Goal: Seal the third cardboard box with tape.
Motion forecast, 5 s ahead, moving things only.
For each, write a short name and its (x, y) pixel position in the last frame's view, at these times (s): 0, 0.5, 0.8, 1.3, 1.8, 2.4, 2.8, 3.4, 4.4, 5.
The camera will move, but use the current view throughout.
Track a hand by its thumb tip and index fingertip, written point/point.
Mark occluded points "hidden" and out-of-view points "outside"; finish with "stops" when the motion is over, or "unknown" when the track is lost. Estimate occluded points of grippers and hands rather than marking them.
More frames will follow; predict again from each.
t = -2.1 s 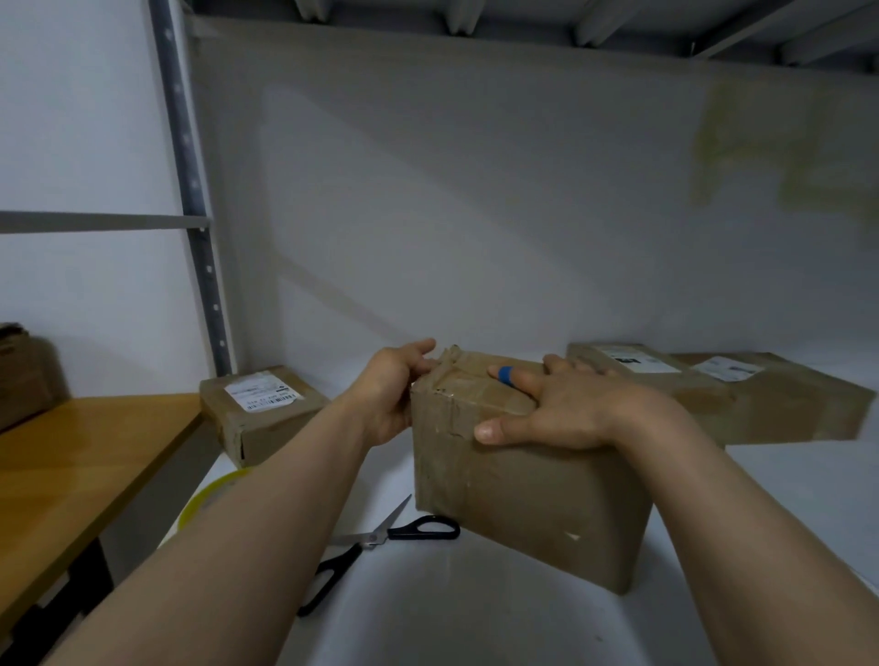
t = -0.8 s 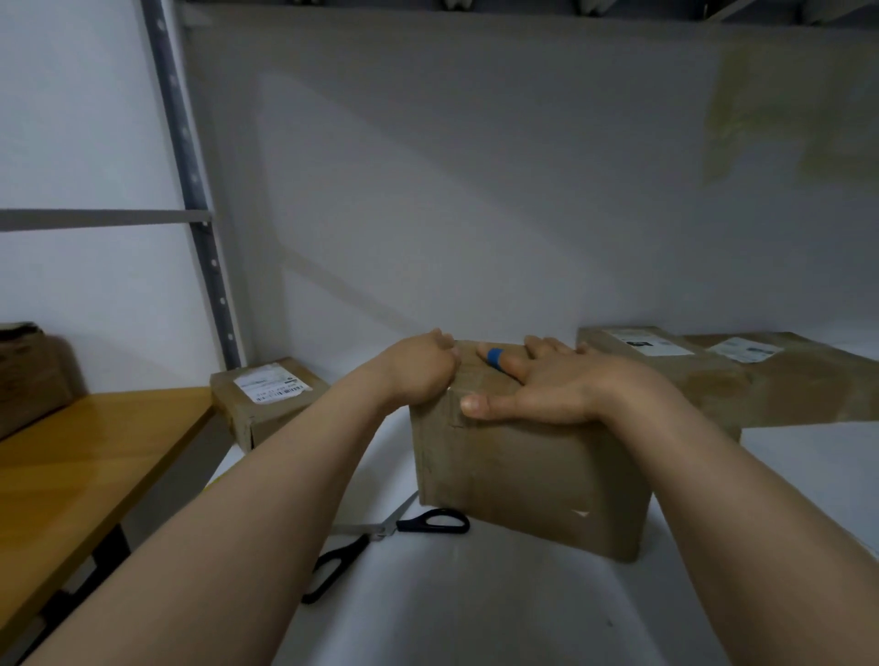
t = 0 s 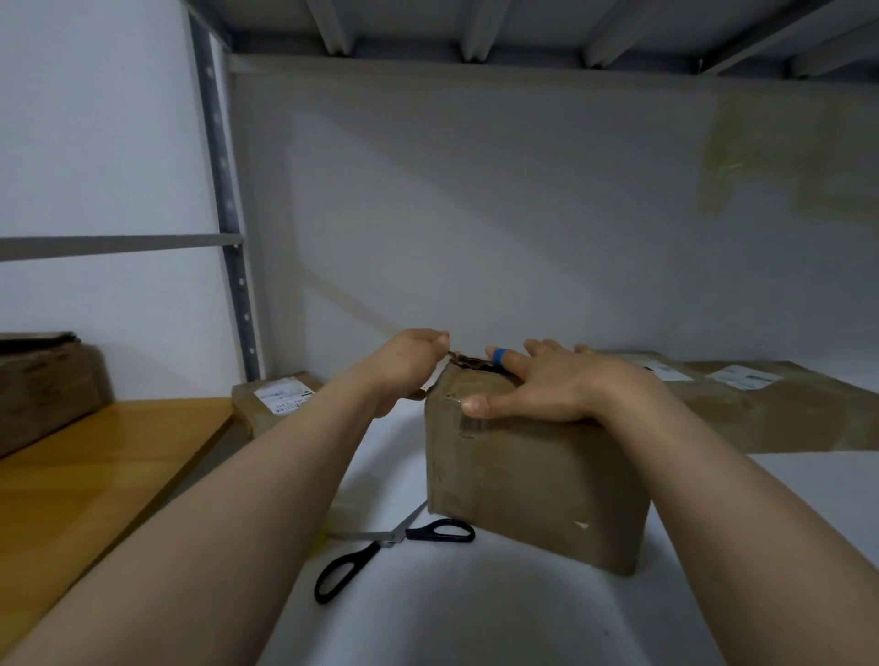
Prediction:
large brown cardboard box: (536, 464) (531, 465) (530, 464) (532, 467) (532, 460) (508, 453) (509, 453) (513, 454) stops
yellow packing tape roll: (260, 527) (260, 527) (260, 527) (260, 527) (260, 527) (260, 527) (260, 527) (246, 560) (310, 425) (385, 436)
black-handled scissors: (391, 537) (391, 537) (391, 537) (391, 537) (391, 537) (391, 537) (385, 571) (377, 569) stops
left hand: (445, 337)/(461, 342) (389, 371)/(427, 363) (406, 384)/(455, 368) (445, 374)/(446, 351) (435, 377)/(454, 352) (416, 487)/(411, 479) (392, 569)/(395, 558) (333, 512)/(325, 516) (364, 365)/(353, 326) (376, 359)/(399, 352)
right hand: (465, 401)/(488, 347) (443, 397)/(479, 348) (452, 416)/(480, 363) (459, 414)/(480, 366) (462, 414)/(476, 367) (437, 399)/(462, 357) (434, 408)/(460, 358) (416, 404)/(465, 357) (356, 342)/(369, 368) (416, 365)/(417, 344)

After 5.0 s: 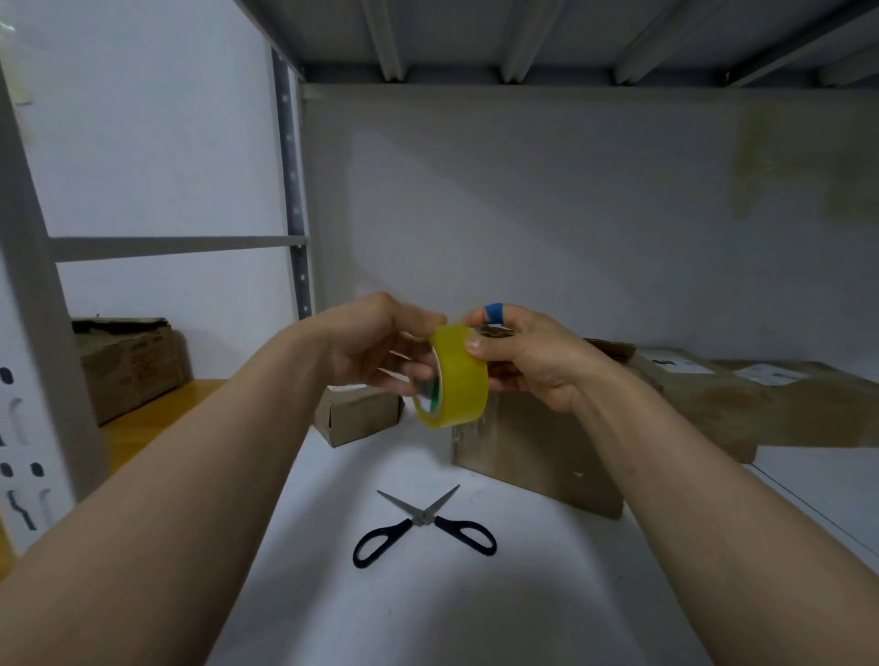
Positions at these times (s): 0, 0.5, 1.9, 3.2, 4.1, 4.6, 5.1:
yellow packing tape roll: (452, 376) (472, 407) (539, 293) (506, 317) (507, 317) (511, 310) (513, 320)
left hand: (429, 337)/(447, 333) (456, 333)/(450, 318) (483, 242)/(485, 246) (469, 336)/(473, 322) (461, 356)/(478, 330) stops
right hand: (462, 343)/(462, 326) (467, 357)/(454, 342) (548, 275)/(553, 282) (517, 308)/(531, 319) (523, 295)/(538, 318) (525, 287)/(532, 293) (519, 318)/(542, 285)

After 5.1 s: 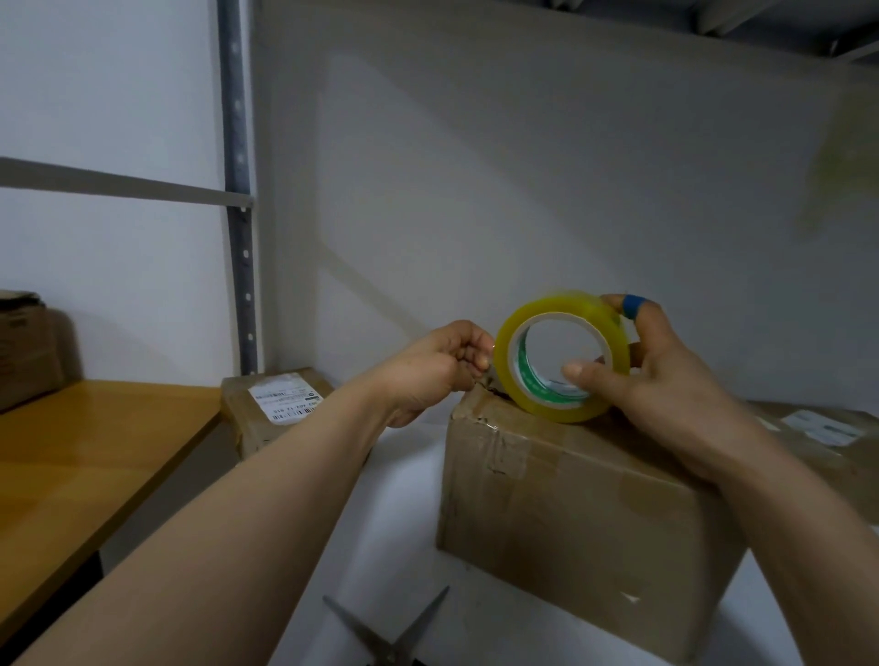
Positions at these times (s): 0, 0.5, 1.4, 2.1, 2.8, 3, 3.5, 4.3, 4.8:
yellow packing tape roll: (562, 357) (577, 359) (577, 360) (577, 367) (578, 368) (575, 368) (577, 367) (575, 367) (568, 365)
left hand: (462, 391)/(493, 360) (465, 356)/(466, 357) (460, 366)/(467, 355) (435, 414)/(451, 403) (428, 398)/(449, 388) (446, 423)/(460, 408) (442, 375)/(456, 381) (504, 407)/(492, 364) (489, 405)/(503, 379)
right hand: (565, 351)/(596, 301) (588, 340)/(606, 307) (588, 342)/(604, 303) (587, 344)/(598, 292) (587, 346)/(598, 293) (586, 348)/(594, 293) (590, 343)/(595, 291) (586, 344)/(594, 290) (571, 377)/(588, 312)

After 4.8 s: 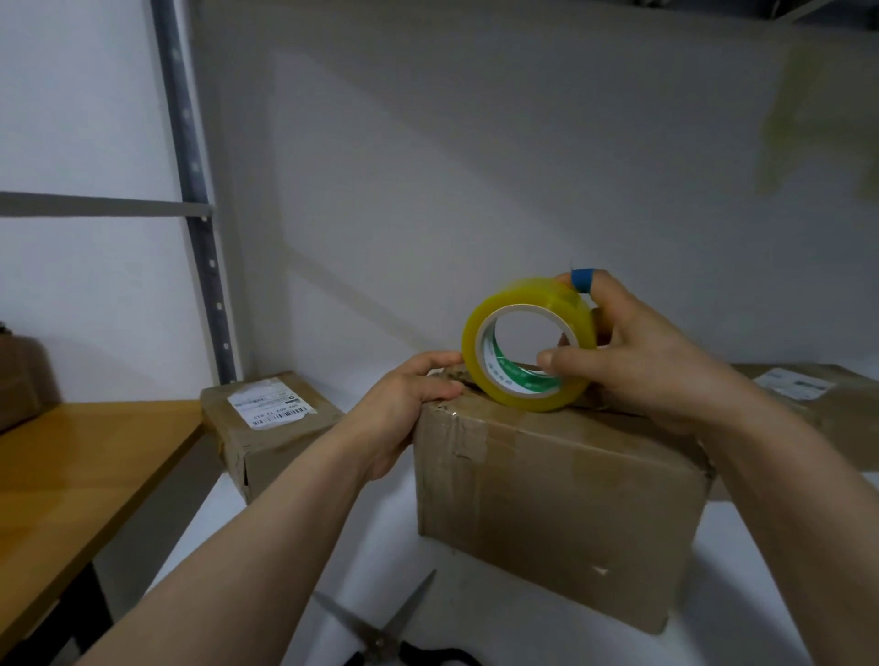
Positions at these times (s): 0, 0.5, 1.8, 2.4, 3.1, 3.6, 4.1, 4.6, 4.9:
large brown cardboard box: (556, 494) (558, 492) (547, 501) (527, 490) (535, 495) (536, 496) (540, 500) stops
yellow packing tape roll: (530, 345) (538, 345) (530, 351) (563, 352) (589, 362) (574, 358) (570, 358) (636, 381) (637, 380)
left hand: (461, 391)/(473, 364) (462, 389)/(468, 372) (482, 394)/(500, 370) (462, 378)/(481, 357) (503, 404)/(504, 360) (515, 404)/(517, 366) (535, 409)/(540, 378) (539, 415)/(545, 374) (541, 422)/(542, 363)
right hand: (533, 356)/(546, 292) (551, 340)/(556, 312) (546, 376)/(551, 346) (564, 361)/(576, 331) (600, 356)/(596, 333) (594, 393)/(584, 334) (581, 384)/(582, 332) (671, 372)/(638, 357) (712, 357)/(616, 336)

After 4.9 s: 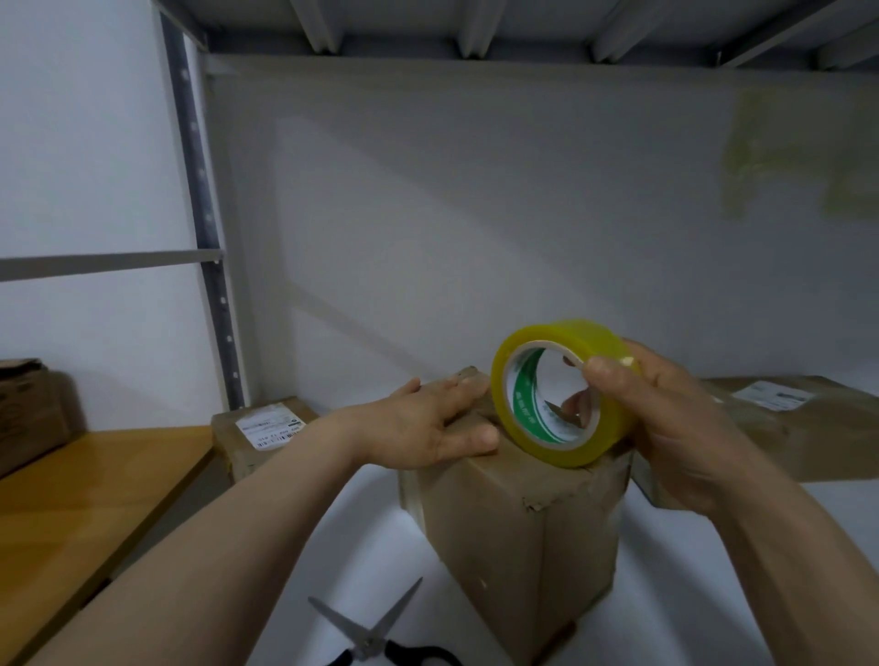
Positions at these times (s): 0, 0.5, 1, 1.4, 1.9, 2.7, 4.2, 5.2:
large brown cardboard box: (512, 511) (516, 516) (522, 518) (524, 514) (529, 519) (523, 525) (528, 524) (528, 519)
yellow packing tape roll: (566, 394) (565, 391) (598, 400) (610, 405) (606, 402) (658, 424) (712, 523) (689, 637)
left hand: (503, 435)/(512, 382) (529, 438)/(524, 389) (542, 441)/(521, 433) (559, 456)/(536, 416) (611, 503)/(592, 422) (594, 495)/(581, 420) (607, 551)/(623, 430) (579, 508)/(609, 425)
right hand: (607, 373)/(558, 357) (614, 391)/(568, 374) (667, 390)/(604, 362) (659, 349)/(602, 371) (661, 360)/(600, 357) (711, 340)/(638, 367) (757, 433)/(685, 454) (660, 445)/(709, 517)

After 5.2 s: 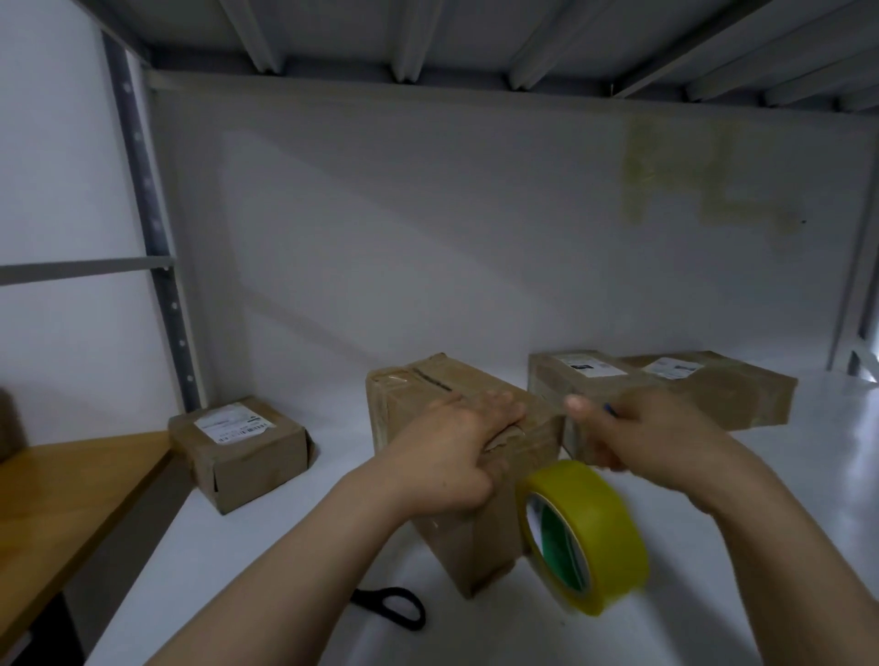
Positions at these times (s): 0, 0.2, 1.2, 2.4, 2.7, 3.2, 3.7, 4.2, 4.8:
large brown cardboard box: (464, 470) (472, 468) (470, 471) (467, 475) (471, 472) (447, 476) (440, 478) (435, 478) (434, 432)
yellow packing tape roll: (581, 536) (581, 536) (581, 536) (580, 534) (585, 530) (565, 504) (563, 508) (549, 503) (509, 375)
left hand: (504, 457)/(526, 391) (480, 376)/(461, 330) (474, 381)/(472, 381) (440, 482)/(539, 384) (451, 496)/(548, 389) (464, 509)/(519, 397) (456, 535)/(504, 407) (505, 514)/(494, 402) (409, 329)/(437, 318)
right hand: (558, 399)/(598, 452) (512, 370)/(507, 350) (499, 395)/(478, 395) (514, 430)/(533, 452) (524, 432)/(532, 446) (554, 443)/(537, 401) (603, 576)/(535, 488) (552, 620)/(514, 524) (489, 447)/(490, 387)

